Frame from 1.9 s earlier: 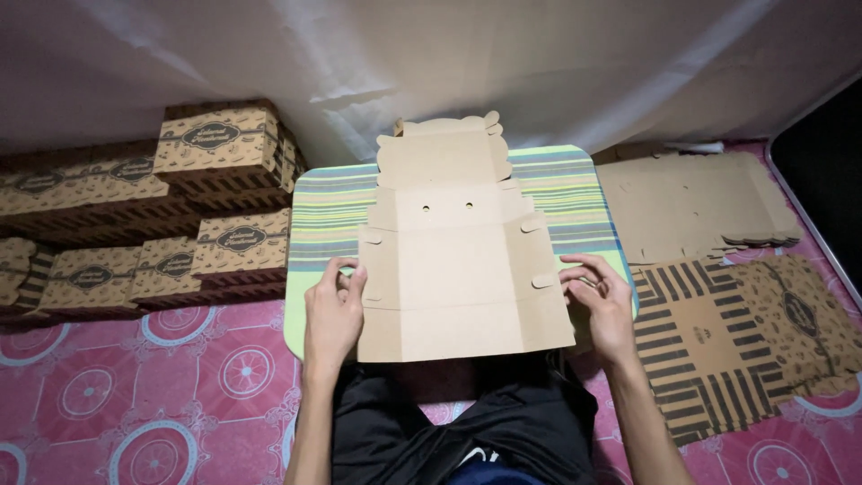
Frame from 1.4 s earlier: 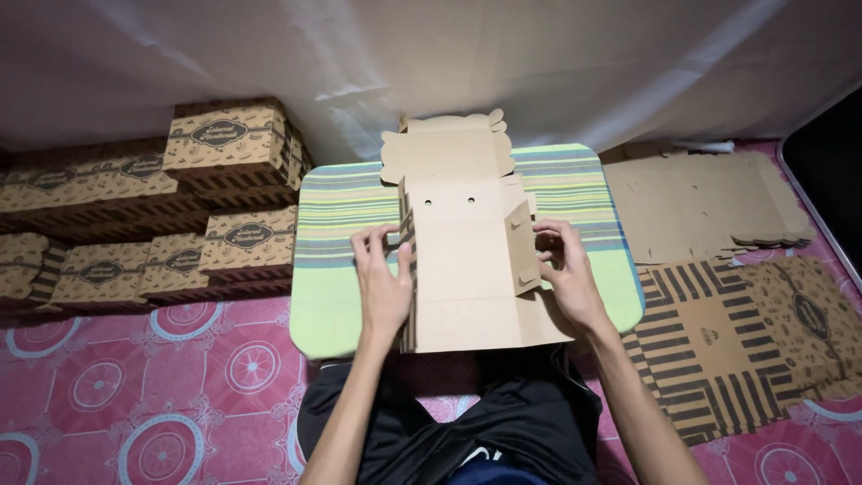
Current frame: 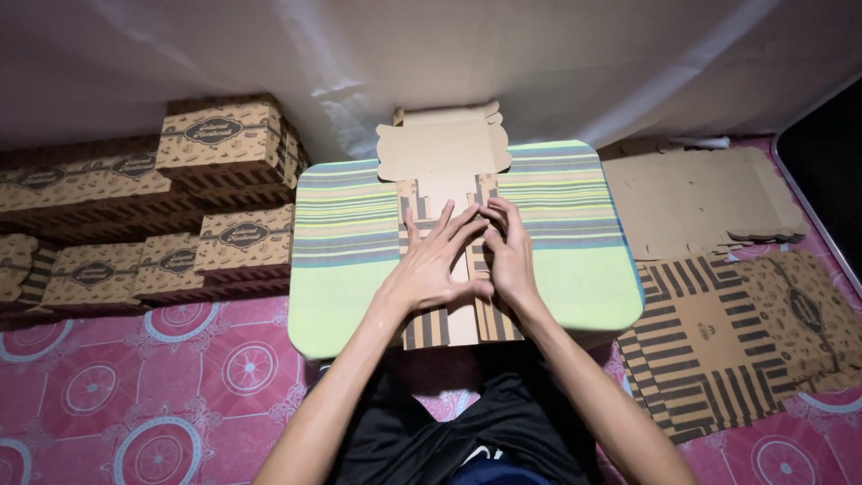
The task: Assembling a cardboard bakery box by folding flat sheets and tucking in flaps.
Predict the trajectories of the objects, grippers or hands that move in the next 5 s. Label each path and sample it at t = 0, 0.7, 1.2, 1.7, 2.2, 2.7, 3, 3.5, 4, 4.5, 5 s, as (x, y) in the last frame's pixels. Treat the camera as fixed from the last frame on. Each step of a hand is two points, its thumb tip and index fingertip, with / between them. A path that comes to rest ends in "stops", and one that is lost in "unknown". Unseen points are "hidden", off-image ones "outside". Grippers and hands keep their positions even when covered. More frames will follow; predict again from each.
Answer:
left hand: (499, 293)/(486, 224) (496, 301)/(476, 243) (497, 299)/(473, 246) (497, 300)/(473, 245) (497, 300)/(474, 245) (499, 299)/(473, 245) (497, 297)/(470, 245) (499, 299)/(473, 246) (499, 295)/(471, 244) (409, 247)/(420, 199) (408, 245)/(413, 203)
right hand: (490, 237)/(487, 200) (506, 320)/(496, 275) (496, 223)/(487, 187) (507, 297)/(494, 257) (502, 266)/(490, 227) (502, 249)/(490, 211) (492, 220)/(483, 182) (508, 306)/(496, 266) (501, 224)/(489, 195) (421, 290)/(439, 219) (442, 289)/(423, 212)

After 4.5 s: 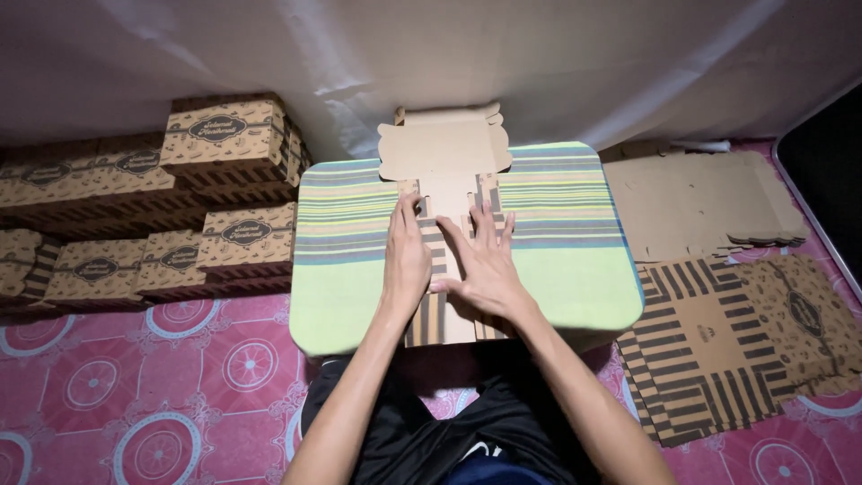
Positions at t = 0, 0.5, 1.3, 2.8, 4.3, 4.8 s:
left hand: (408, 246)/(419, 198) (408, 243)/(413, 202) (419, 205)/(413, 176) (411, 226)/(412, 196) (440, 222)/(423, 188) (371, 226)/(378, 197)
right hand: (420, 288)/(439, 218) (442, 288)/(423, 211) (432, 300)/(429, 209) (435, 295)/(427, 208) (442, 261)/(437, 210) (516, 242)/(495, 195)

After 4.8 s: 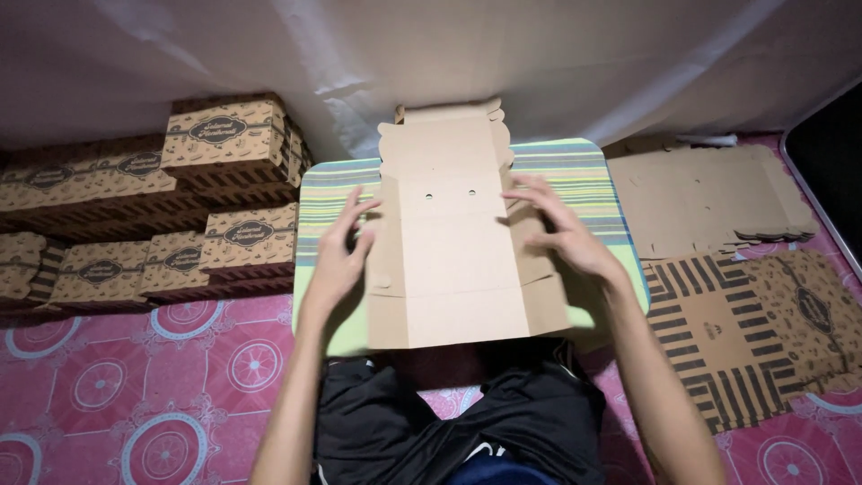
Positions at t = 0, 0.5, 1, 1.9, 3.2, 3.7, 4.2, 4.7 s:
left hand: (374, 228)/(381, 199) (417, 359)/(412, 305) (401, 272)/(390, 235) (400, 269)/(409, 262) (397, 294)/(401, 279) (529, 320)/(523, 279) (391, 294)/(391, 275) (382, 304)/(345, 245)
right hand: (520, 242)/(498, 195) (542, 353)/(524, 288) (543, 273)/(532, 240) (494, 305)/(495, 264) (507, 301)/(503, 264) (535, 303)/(531, 260) (448, 306)/(460, 260) (539, 271)/(552, 210)

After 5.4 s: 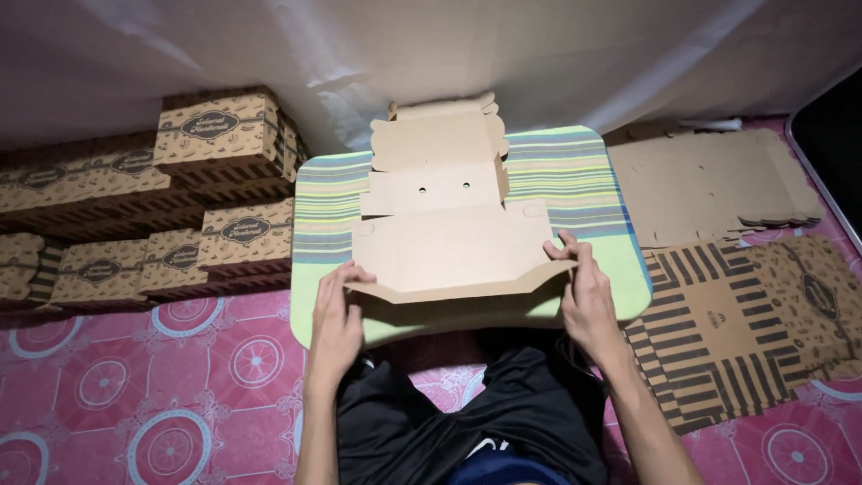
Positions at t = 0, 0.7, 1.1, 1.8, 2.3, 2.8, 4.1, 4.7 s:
left hand: (352, 307)/(368, 282) (384, 271)/(371, 244) (378, 265)/(365, 243) (391, 267)/(375, 247) (396, 268)/(376, 246) (394, 271)/(375, 244) stops
right hand: (573, 268)/(557, 256) (525, 265)/(537, 241) (493, 271)/(497, 249) (400, 287)/(394, 258) (399, 287)/(393, 259) stops

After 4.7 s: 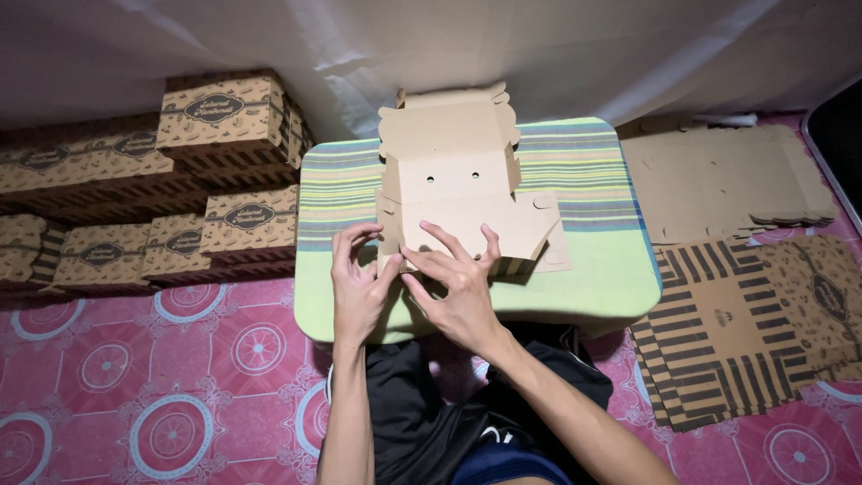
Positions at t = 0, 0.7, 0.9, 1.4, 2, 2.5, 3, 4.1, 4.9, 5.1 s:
left hand: (405, 257)/(385, 227) (401, 261)/(385, 228) (401, 260)/(386, 227) (402, 258)/(386, 227) (393, 253)/(373, 226) (409, 265)/(404, 249) (401, 262)/(410, 273) (505, 291)/(533, 255) (499, 294)/(531, 254) (498, 295)/(530, 255)
right hand: (402, 274)/(399, 254) (403, 275)/(392, 263) (404, 276)/(390, 264) (416, 275)/(392, 262) (410, 254)/(393, 247) (406, 260)/(381, 203) (430, 256)/(408, 218) (532, 254)/(518, 224) (531, 258)/(532, 233) (530, 260)/(530, 239)

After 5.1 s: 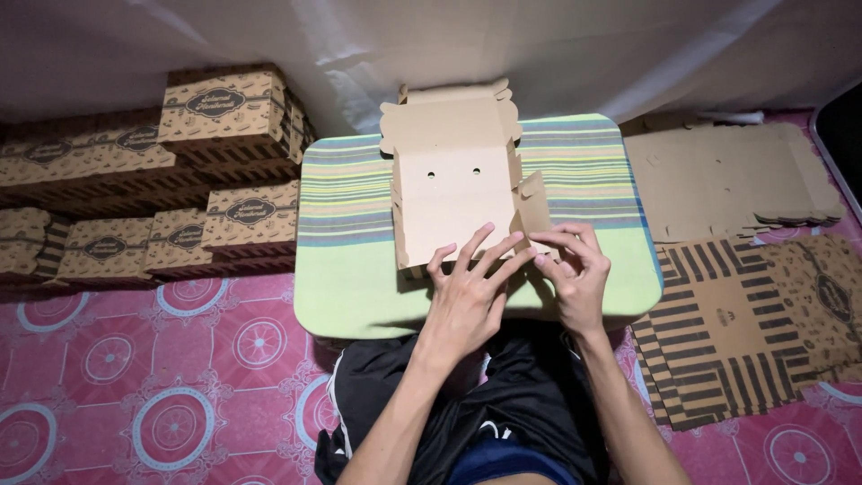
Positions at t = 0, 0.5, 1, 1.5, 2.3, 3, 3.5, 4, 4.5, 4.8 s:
left hand: (502, 290)/(535, 250) (515, 268)/(537, 244) (525, 241)/(529, 207) (525, 241)/(526, 207) (517, 241)/(522, 189) (517, 246)/(521, 195) (515, 247)/(516, 207) (502, 228)/(508, 189) (413, 253)/(383, 169) (412, 258)/(389, 167)
right hand: (534, 255)/(535, 234) (534, 248)/(530, 233) (537, 247)/(536, 232) (536, 246)/(535, 231) (532, 247)/(534, 230) (522, 258)/(521, 234) (526, 253)/(525, 239) (527, 250)/(528, 232) (519, 257)/(518, 257) (522, 254)/(522, 261)

